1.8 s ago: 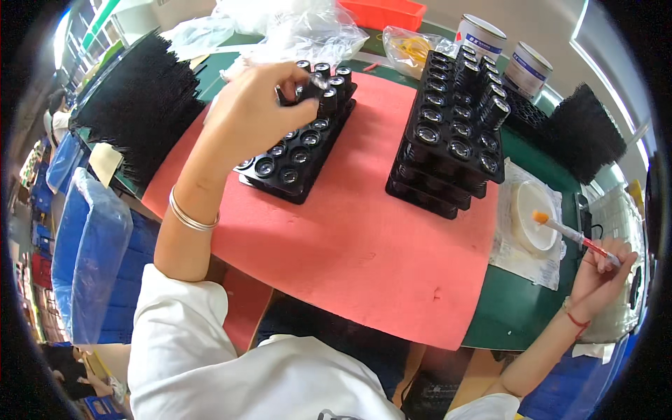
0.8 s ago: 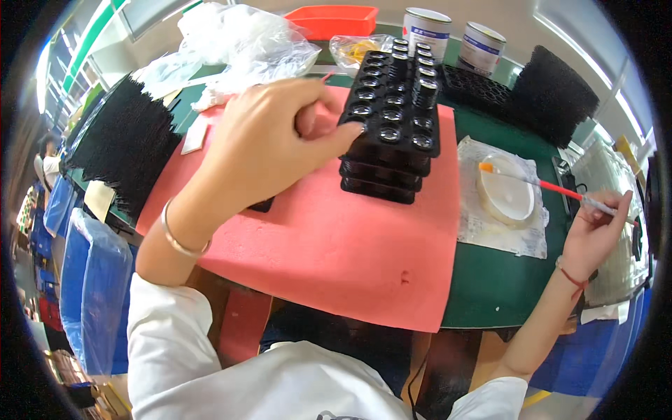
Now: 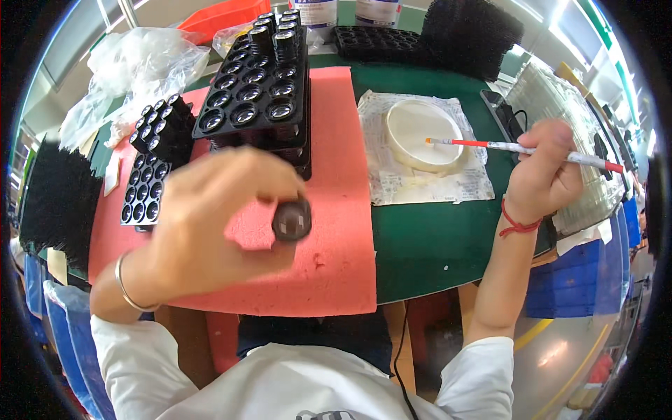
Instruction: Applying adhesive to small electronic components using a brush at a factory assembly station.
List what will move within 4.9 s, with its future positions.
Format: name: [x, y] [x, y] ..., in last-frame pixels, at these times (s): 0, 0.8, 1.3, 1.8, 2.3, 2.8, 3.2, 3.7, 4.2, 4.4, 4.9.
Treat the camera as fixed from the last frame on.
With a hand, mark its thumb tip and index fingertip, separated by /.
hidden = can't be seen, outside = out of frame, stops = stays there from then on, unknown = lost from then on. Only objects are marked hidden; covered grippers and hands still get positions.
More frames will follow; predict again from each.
red-handled brush: [520, 149] [437, 169] [414, 162] [419, 163] [467, 143] [468, 137] [461, 132] [482, 135] [520, 144] [525, 154] [496, 139]
black lens barrel: [292, 220] [276, 195] [275, 201] [275, 201] [190, 183] [147, 152] [148, 150] hidden hidden hidden [146, 152]
black lens barrel: [260, 41] [260, 41] [260, 41] [260, 41] [260, 41] [260, 41] [260, 41] [260, 41] [249, 22] [262, 147] [272, 206]
left hand: [278, 222]/[286, 190] [268, 213]/[273, 198] [268, 217]/[274, 200] [263, 221]/[281, 193] [181, 209]/[177, 169] [149, 163]/[139, 151] [154, 160]/[141, 151] [220, 81]/[204, 59] [253, 41]/[242, 20] [251, 156]/[257, 112] [272, 227]/[272, 200]
right hand: [556, 117]/[533, 115] [565, 127]/[533, 143] [536, 127]/[503, 141] [538, 127]/[508, 142] [564, 117]/[548, 137] [562, 117]/[550, 135] [563, 118]/[550, 135] [574, 113]/[556, 131] [583, 129]/[542, 135] [568, 128]/[541, 130] [575, 111]/[544, 131]

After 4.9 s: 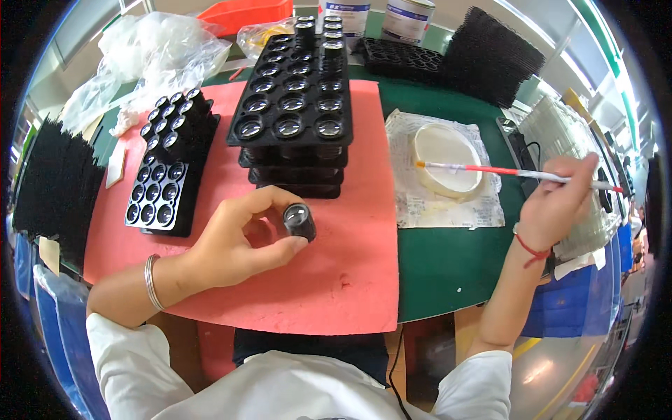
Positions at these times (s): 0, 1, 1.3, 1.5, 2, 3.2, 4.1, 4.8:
red-handled brush: [519, 173] [444, 192] [455, 181] [452, 200] [443, 198] [499, 146] [503, 147] [458, 185]
black lens barrel: [299, 222] [302, 211] [298, 209] [296, 205] [296, 209] [138, 151] hidden [132, 156]
black lens barrel: [304, 35] [304, 35] [304, 35] [304, 35] [304, 35] [304, 35] [303, 29] [283, 213]
left hand: [298, 244]/[299, 216] [299, 234]/[303, 217] [297, 231]/[304, 211] [303, 230]/[295, 213] [303, 236]/[291, 214] [149, 162]/[141, 151] [303, 41]/[284, 28] [286, 235]/[281, 214]
right hand: [592, 156]/[563, 171] [557, 185]/[524, 185] [566, 177]/[533, 180] [572, 189]/[537, 191] [561, 190]/[526, 192] [584, 155]/[571, 167] [589, 148]/[569, 161] [570, 178]/[545, 179]

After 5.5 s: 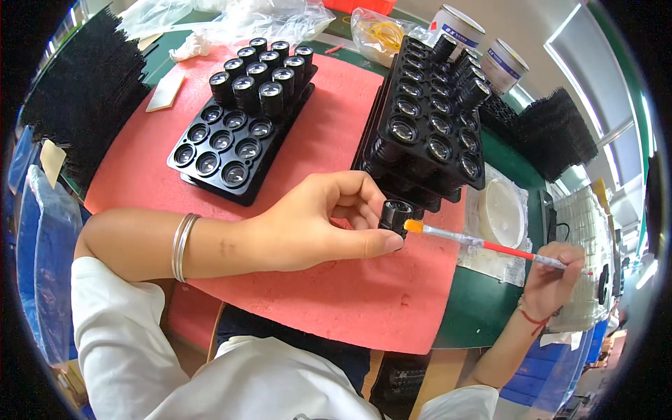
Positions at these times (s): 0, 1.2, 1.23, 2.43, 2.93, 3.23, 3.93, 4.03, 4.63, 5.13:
red-handled brush: [494, 247] [536, 233] [533, 233] [575, 176] [584, 175] [545, 203] [486, 260] [485, 259] [487, 257] [535, 237]
black lens barrel: [395, 220] [317, 122] [299, 104] hidden hidden [257, 116] stops
black lens barrel: [476, 94] [476, 94] [476, 94] [476, 94] [491, 102] [395, 234] [380, 235] [380, 234] [382, 239] [360, 290]
left hand: [397, 245]/[377, 226] [297, 177]/[310, 132] [276, 146]/[282, 102] [442, 118]/[424, 71] [477, 129]/[476, 95] [381, 258]/[400, 229] [377, 259]/[370, 245] [376, 259]/[370, 243] [369, 259]/[388, 236] [337, 284]/[362, 258]
right hand: [582, 267]/[561, 259] [593, 247]/[581, 256] [592, 247]/[581, 255] [603, 253]/[597, 234] [602, 253]/[598, 232] [590, 272]/[585, 254] [557, 287]/[549, 275] [555, 287]/[547, 275] [555, 278]/[547, 269] [587, 267]/[579, 261]

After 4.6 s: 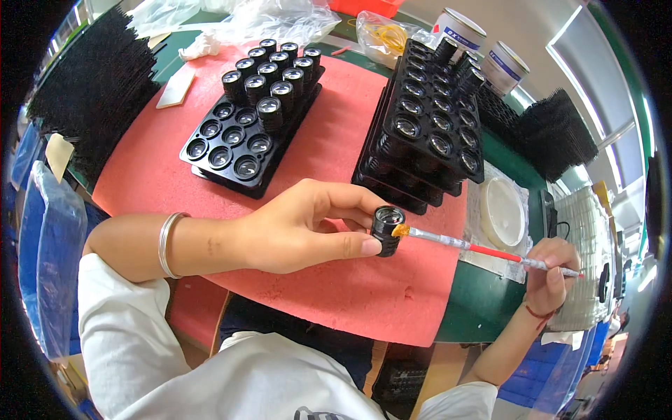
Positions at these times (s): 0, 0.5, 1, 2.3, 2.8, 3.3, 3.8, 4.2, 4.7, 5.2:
red-handled brush: [488, 251] [535, 233] [535, 219] [579, 197] [575, 259] [561, 263] [546, 240] [518, 243] [514, 240] [545, 226]
black lens barrel: [386, 230] [367, 273] [241, 112] hidden [243, 105] stops
black lens barrel: [446, 49] [446, 49] [446, 49] [437, 45] [473, 256] [397, 270] [406, 232] [414, 222] stops
left hand: [374, 249]/[392, 227] [344, 268]/[368, 242] [235, 127]/[226, 101] [434, 53]/[418, 32] [456, 239]/[488, 224] [381, 287]/[400, 260] [403, 257]/[406, 232] [417, 245]/[406, 235] [420, 247]/[406, 241] [419, 243]/[403, 245]
right hand: [554, 271]/[547, 263] [586, 261]/[578, 256] [585, 258]/[579, 254] [600, 236]/[590, 217] [608, 266]/[590, 254] [586, 251]/[563, 258] [614, 256]/[594, 262] [600, 255]/[578, 262] [597, 257]/[575, 260] [604, 253]/[585, 259]

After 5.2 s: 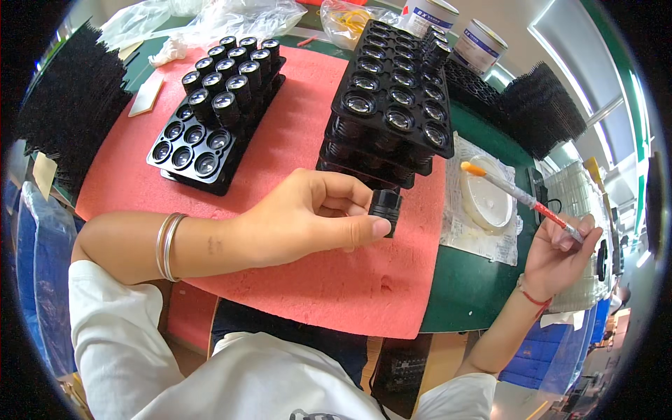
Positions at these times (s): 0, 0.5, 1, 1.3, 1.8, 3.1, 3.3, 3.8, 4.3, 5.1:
red-handled brush: [533, 204] [495, 218] [489, 222] [492, 222] [507, 230] [494, 229] [496, 225] [534, 206] [532, 185] [562, 172]
black lens barrel: [384, 212] [383, 213] [384, 214] [383, 213] [387, 217] [388, 219] [387, 218] [391, 261] [161, 101] [180, 102]
left hand: [385, 230]/[370, 232] [374, 226]/[379, 223] [375, 227]/[377, 226] [377, 227]/[381, 223] [380, 238]/[390, 217] [381, 240]/[391, 219] [380, 237]/[395, 213] [366, 283]/[388, 248] [169, 122]/[163, 101] [271, 36]/[247, 15]
right hand: [601, 230]/[580, 237] [589, 232]/[565, 240] [588, 235]/[562, 240] [586, 233]/[561, 237] [595, 239]/[573, 245] [581, 242]/[563, 241] [581, 239]/[562, 240] [599, 230]/[585, 234] [591, 222]/[581, 230] [597, 228]/[588, 212]

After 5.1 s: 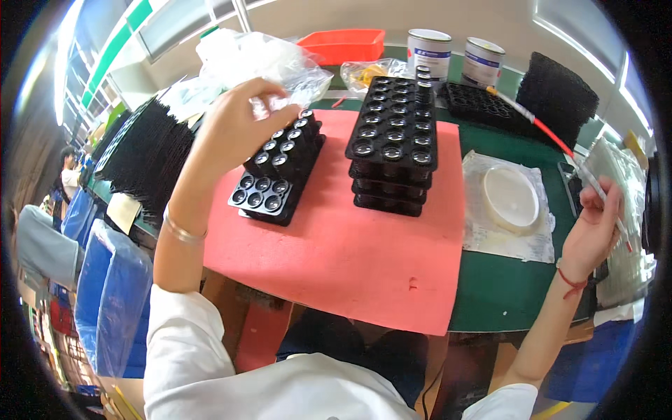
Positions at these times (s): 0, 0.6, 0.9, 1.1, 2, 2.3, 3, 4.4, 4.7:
red-handled brush: [567, 150] [580, 194] [585, 224] [578, 227] [521, 223] [503, 224] [523, 217] [571, 197] [578, 206]
black lens barrel: [423, 91] [419, 80] [402, 285] [384, 266] [396, 225] [394, 224] [395, 228] hidden hidden
left hand: [299, 113]/[281, 99] [429, 103]/[418, 78] [391, 276]/[415, 263] [375, 273]/[399, 255] [393, 244]/[391, 230] [392, 242]/[390, 229] [385, 250]/[395, 225] [414, 101]/[384, 79] [422, 87]/[399, 73]
right hand: [617, 192]/[604, 180] [608, 190]/[591, 192] [597, 195]/[587, 218] [587, 197]/[583, 224] [616, 202]/[594, 217] [597, 209]/[573, 221] [606, 204]/[587, 219] [625, 202]/[604, 206] [620, 195]/[598, 200]

